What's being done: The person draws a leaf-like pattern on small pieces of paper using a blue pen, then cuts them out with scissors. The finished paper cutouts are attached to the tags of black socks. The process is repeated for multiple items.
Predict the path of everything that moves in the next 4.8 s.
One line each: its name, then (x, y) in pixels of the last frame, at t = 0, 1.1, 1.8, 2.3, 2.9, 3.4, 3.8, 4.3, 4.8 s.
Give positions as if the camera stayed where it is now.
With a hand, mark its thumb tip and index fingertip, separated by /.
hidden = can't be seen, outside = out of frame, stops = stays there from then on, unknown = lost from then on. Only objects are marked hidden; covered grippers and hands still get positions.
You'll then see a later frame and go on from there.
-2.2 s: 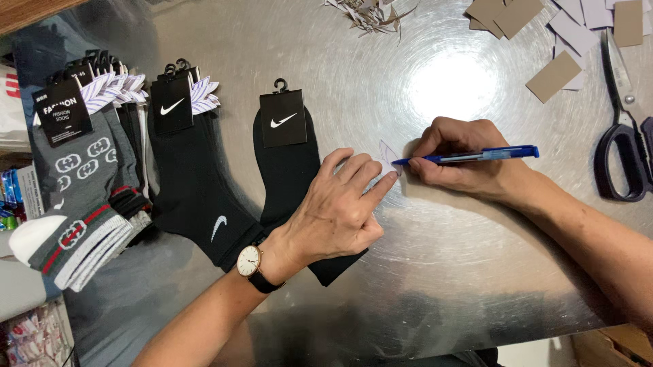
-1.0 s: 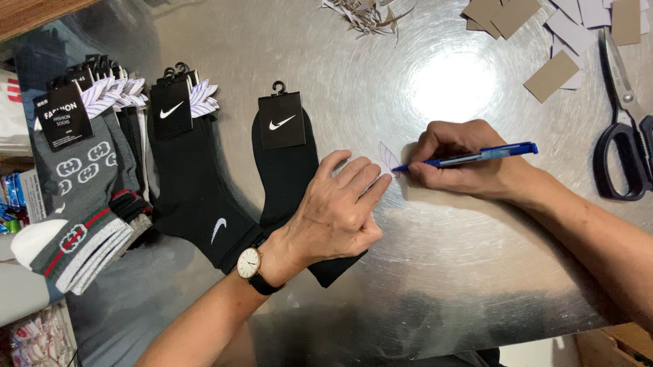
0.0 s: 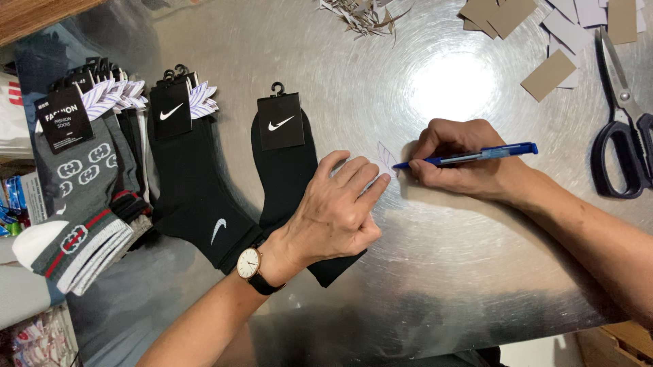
blue ballpoint pen: (466, 157) (474, 158) (468, 162) (469, 160) (475, 147) (460, 156) (460, 155) (460, 153) (478, 144)
right hand: (413, 173)/(424, 166) (420, 177)/(433, 176) (414, 177)/(428, 172) (416, 171)/(428, 166) (423, 157)/(430, 153) (410, 168)/(418, 159) (410, 164)/(418, 156) (411, 161)/(418, 153) (423, 154)/(431, 152)

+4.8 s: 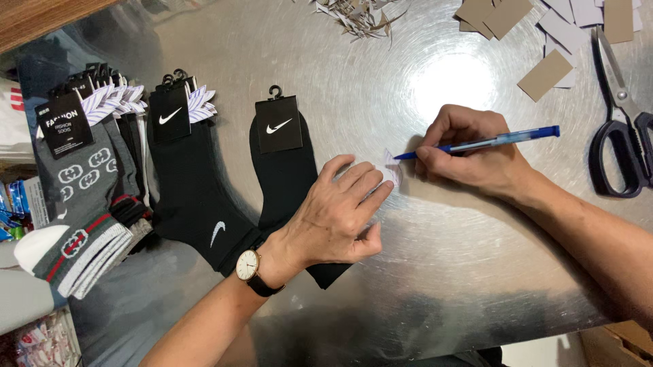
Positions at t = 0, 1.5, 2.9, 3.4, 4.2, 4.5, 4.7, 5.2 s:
blue ballpoint pen: (476, 145) (478, 153) (477, 165) (476, 165) (475, 160) (479, 172) (486, 165) (475, 175)
leaf-shaped paper cutout: (391, 169) (402, 183) (400, 185) (399, 185) (402, 183) stops
left hand: (371, 225)/(386, 186) (392, 242)/(387, 200) (392, 240)/(387, 198) stops
right hand: (422, 155)/(430, 152) (425, 174)/(433, 168) (426, 185)/(437, 180) (427, 184)/(434, 179) (420, 180)/(433, 171) (433, 191)/(435, 188) (429, 182)/(443, 178) (422, 193)/(435, 187)

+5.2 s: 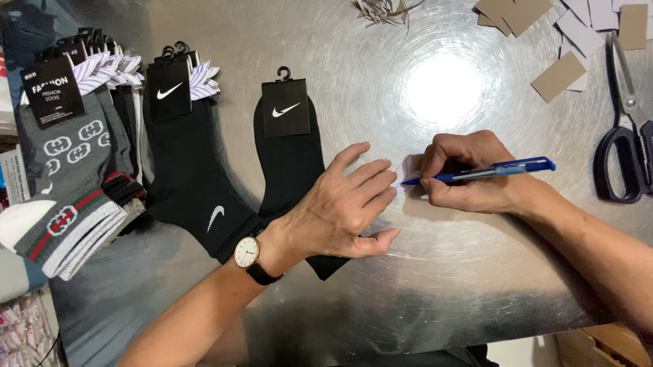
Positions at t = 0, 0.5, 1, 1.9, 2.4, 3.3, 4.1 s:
left hand: (393, 231)/(390, 192) (394, 232)/(391, 193) (395, 231)/(391, 193) (395, 231)/(383, 201) stops
right hand: (423, 189)/(437, 184) (422, 175)/(435, 172) (424, 181)/(437, 178) (420, 191)/(432, 186) (424, 178)/(432, 174) (422, 198)/(433, 191) (424, 189)/(432, 186)

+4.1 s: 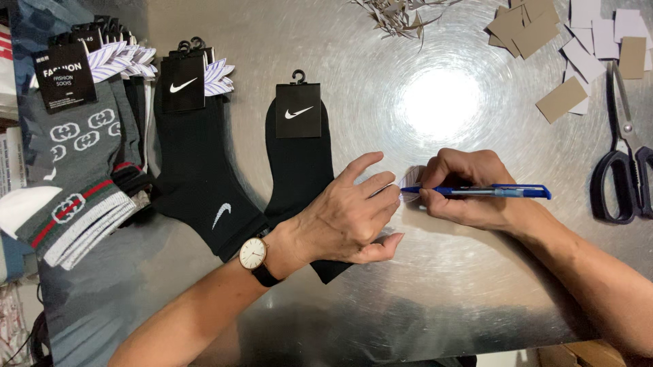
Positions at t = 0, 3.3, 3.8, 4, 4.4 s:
blue ballpoint pen: (475, 191) (406, 121) (400, 122) (401, 120) (470, 134)
leaf-shaped paper cutout: (408, 185) hidden hidden hidden (390, 159)
right hand: (425, 199)/(434, 196) (372, 137)/(366, 135) (374, 138)/(367, 131) (373, 136)/(368, 130) (422, 142)/(423, 136)

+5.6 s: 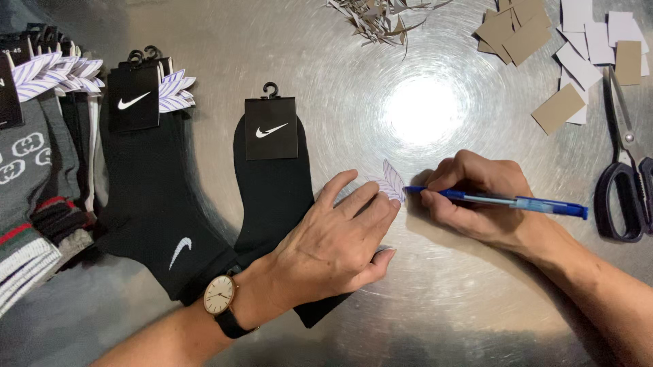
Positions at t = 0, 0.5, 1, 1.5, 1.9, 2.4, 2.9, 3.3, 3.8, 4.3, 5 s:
blue ballpoint pen: (495, 201) (495, 206) (495, 207) (507, 200) (492, 214) (491, 217) (491, 216) (491, 217) (487, 215) (485, 215) (487, 209)
right hand: (425, 206)/(437, 195) (424, 209)/(437, 198) (425, 208)/(436, 200) (432, 204)/(445, 198) (422, 216)/(437, 209) (420, 215)/(434, 206) (420, 210)/(436, 200) (421, 219)/(435, 209) (419, 215)/(431, 204) (417, 213)/(429, 201) (420, 205)/(432, 193)

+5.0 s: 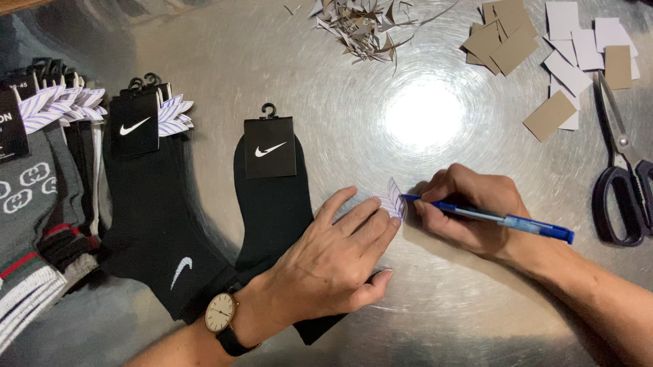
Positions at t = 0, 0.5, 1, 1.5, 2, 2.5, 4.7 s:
blue ballpoint pen: (487, 216) (491, 214) (488, 210) (485, 212) (491, 206) (484, 207) (386, 154)
left hand: (387, 279)/(392, 224) (390, 280)/(394, 230) (389, 278)/(395, 230) (389, 280)/(393, 229) (390, 278)/(393, 231) (388, 278)/(392, 231) (362, 191)/(371, 161)
right hand: (420, 214)/(431, 202) (423, 219)/(436, 210) (420, 213)/(430, 202) (419, 211)/(430, 200) (422, 214)/(432, 205) (420, 211)/(427, 200) (360, 170)/(356, 161)

